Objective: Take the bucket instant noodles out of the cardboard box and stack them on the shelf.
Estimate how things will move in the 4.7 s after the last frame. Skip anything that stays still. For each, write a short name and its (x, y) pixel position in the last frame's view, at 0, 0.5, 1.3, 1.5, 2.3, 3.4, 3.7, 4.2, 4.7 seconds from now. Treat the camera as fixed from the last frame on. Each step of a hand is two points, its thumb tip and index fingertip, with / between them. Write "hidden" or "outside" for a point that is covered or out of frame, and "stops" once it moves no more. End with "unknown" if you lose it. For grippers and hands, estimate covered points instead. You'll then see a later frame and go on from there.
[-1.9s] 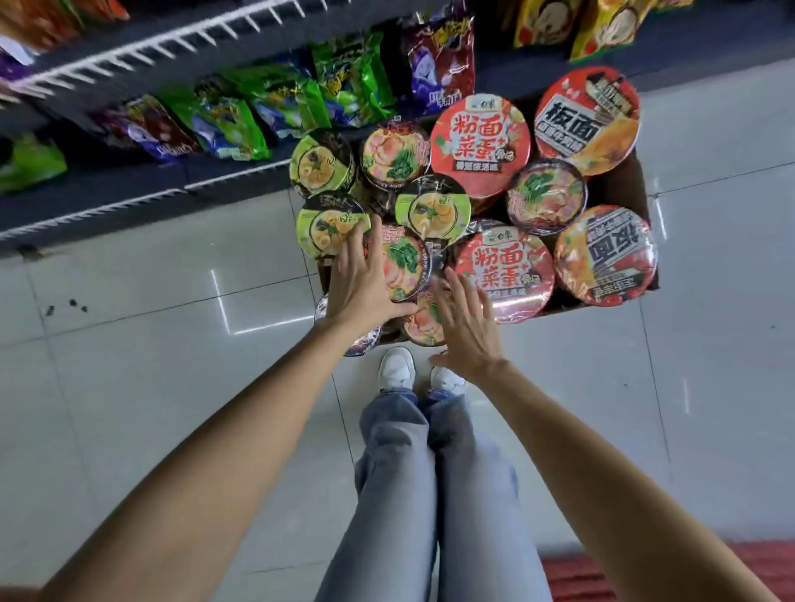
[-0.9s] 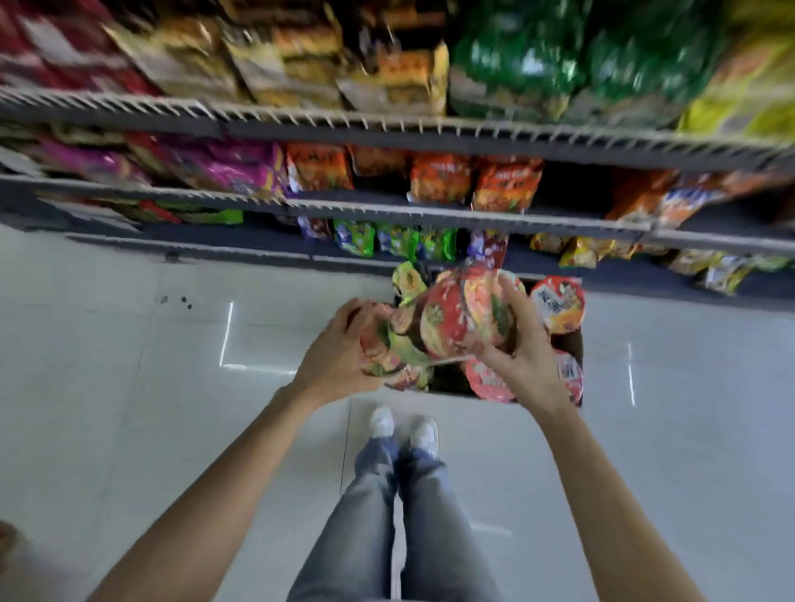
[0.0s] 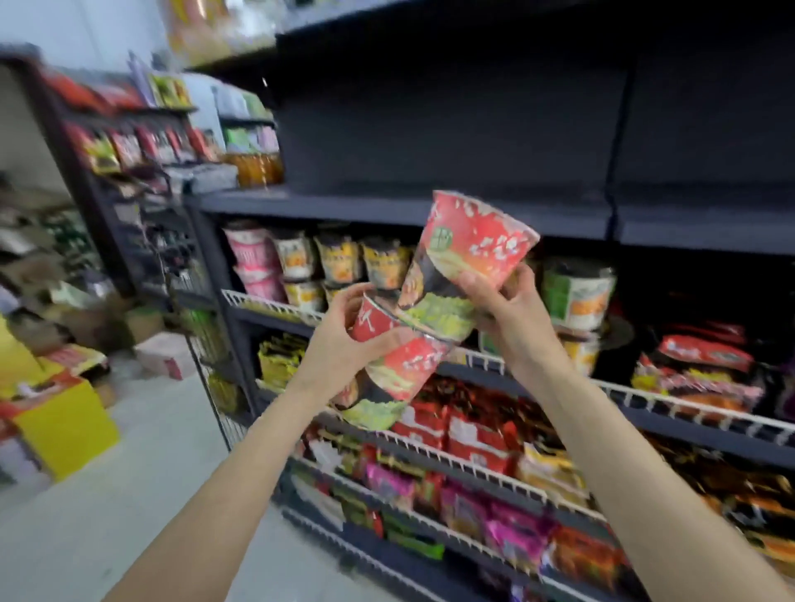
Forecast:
red instant noodle cup: (388, 366) (304, 180) (274, 169) (272, 172) (259, 172) hidden hidden hidden hidden
red instant noodle cup: (462, 263) (344, 96) (276, 110) (261, 113) (258, 118) stops
left hand: (405, 337)/(380, 292) (310, 148)/(285, 118) (271, 145)/(251, 130) (264, 145)/(246, 140) (246, 153)/(242, 140) outside outside outside outside
right hand: (453, 278)/(486, 252) (334, 93)/(362, 95) (261, 108)/(300, 103) (252, 113)/(286, 107) (259, 134)/(270, 117) outside outside outside outside

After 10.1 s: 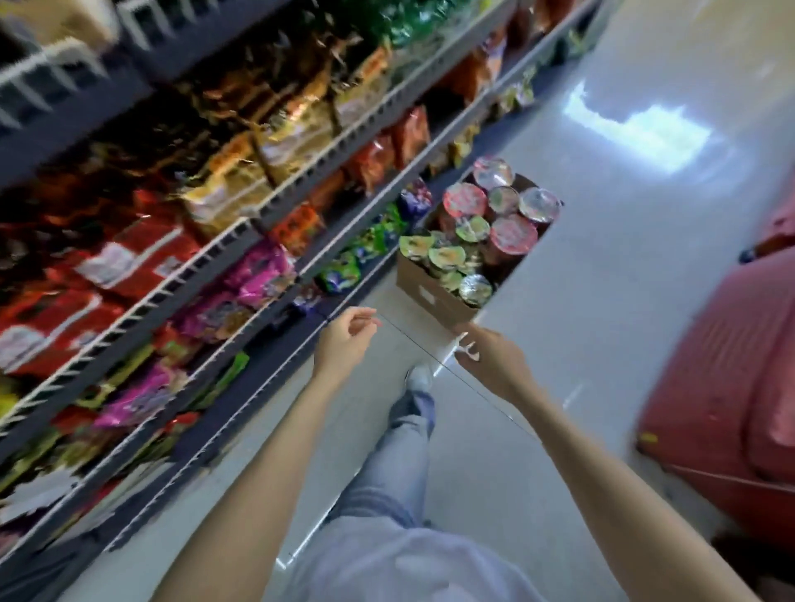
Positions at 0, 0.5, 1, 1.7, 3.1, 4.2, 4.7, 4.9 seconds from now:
green instant noodle cup: (472, 228) (472, 228) (471, 224) (481, 199) hidden hidden hidden hidden
red instant noodle cup: (503, 201) (503, 201) (500, 195) (529, 140) hidden hidden hidden hidden
left hand: (370, 330)/(376, 318) (476, 209)/(467, 204) (486, 229)/(454, 208) (499, 205)/(462, 180) unknown
right hand: (457, 350)/(453, 328) (535, 228)/(533, 215) (502, 212)/(505, 191) (524, 150)/(528, 127) unknown

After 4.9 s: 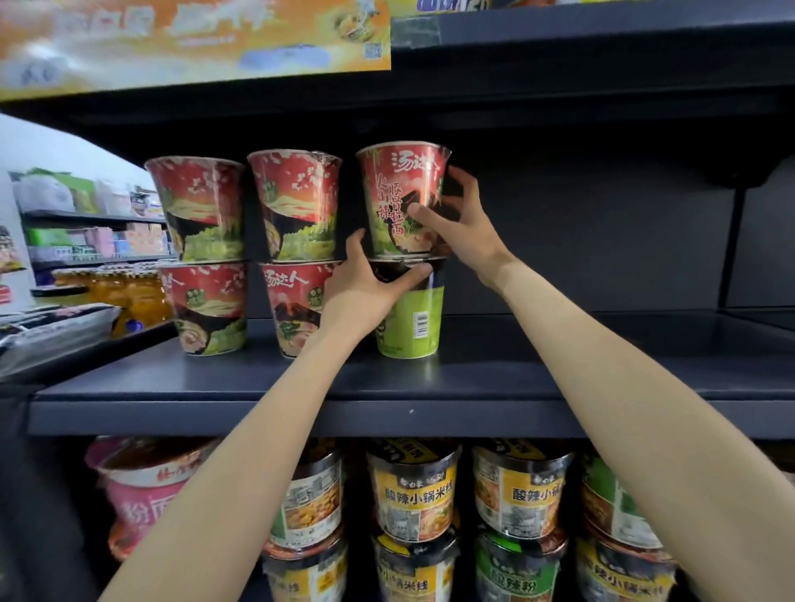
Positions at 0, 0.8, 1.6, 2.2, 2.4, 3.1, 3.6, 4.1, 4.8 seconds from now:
green instant noodle cup: (409, 308) (425, 307) stops
red instant noodle cup: (402, 200) (430, 198) stops
left hand: (427, 262)/(360, 225) (744, 418)/(735, 405) outside outside outside outside outside outside outside
right hand: (406, 210)/(444, 173) outside unknown

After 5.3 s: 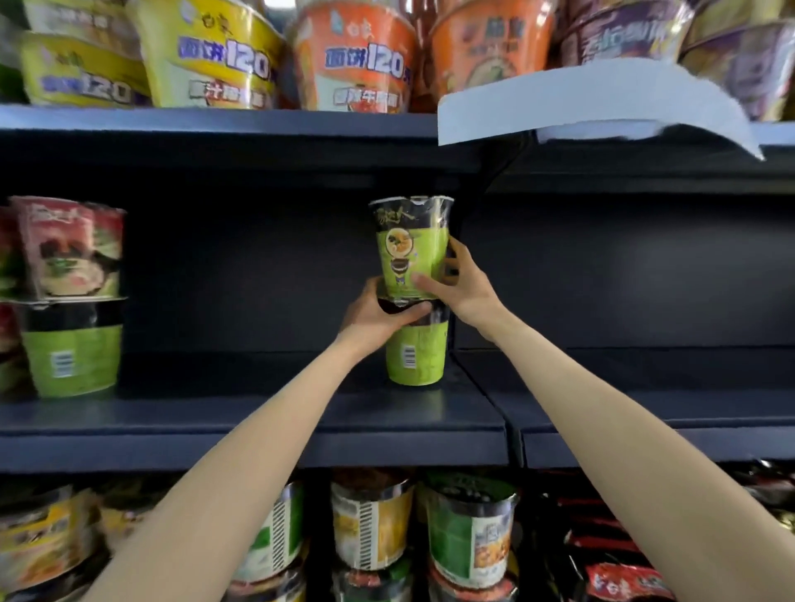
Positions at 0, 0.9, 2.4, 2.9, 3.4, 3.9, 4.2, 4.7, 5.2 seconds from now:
green instant noodle cup: (412, 246) (434, 246) stops
green instant noodle cup: outside outside outside outside outside outside outside outside (333, 360)
green instant noodle cup: outside outside outside outside outside outside outside (750, 432) (349, 232)
left hand: (430, 304)/(394, 279) (503, 357)/(460, 304) outside outside outside outside unknown
right hand: (411, 279)/(443, 237) (543, 343)/(545, 309) outside outside outside outside outside (765, 499)/(590, 346) (329, 238)/(389, 232)

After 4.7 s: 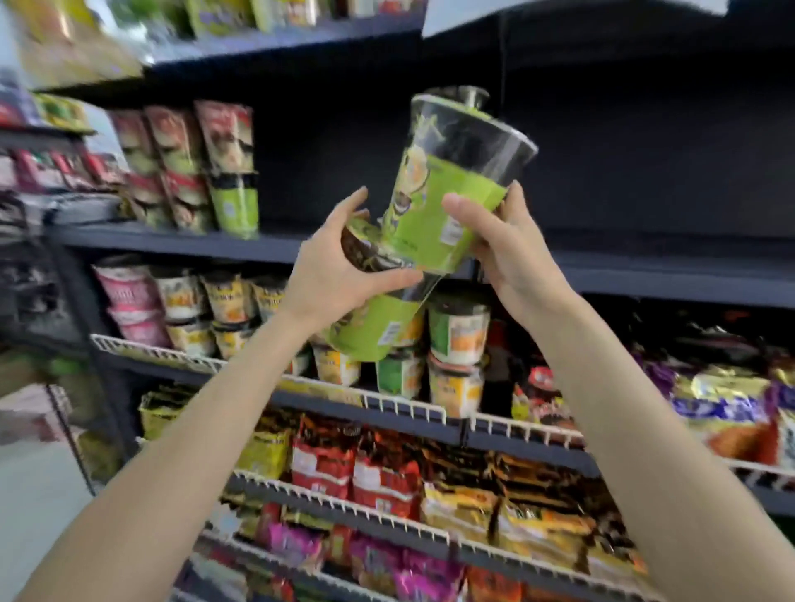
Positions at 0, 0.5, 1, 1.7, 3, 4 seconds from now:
green instant noodle cup: (376, 298) (361, 203) (379, 207) (365, 197) hidden hidden
green instant noodle cup: (453, 184) (368, 115) (372, 134) (363, 140) hidden hidden
left hand: (416, 271)/(369, 184) (378, 171)/(353, 137) (391, 178)/(366, 148) (398, 233)/(409, 231) outside outside
right hand: (433, 199)/(470, 175) (356, 120)/(409, 116) (375, 147)/(412, 125) (449, 233)/(446, 228) outside outside

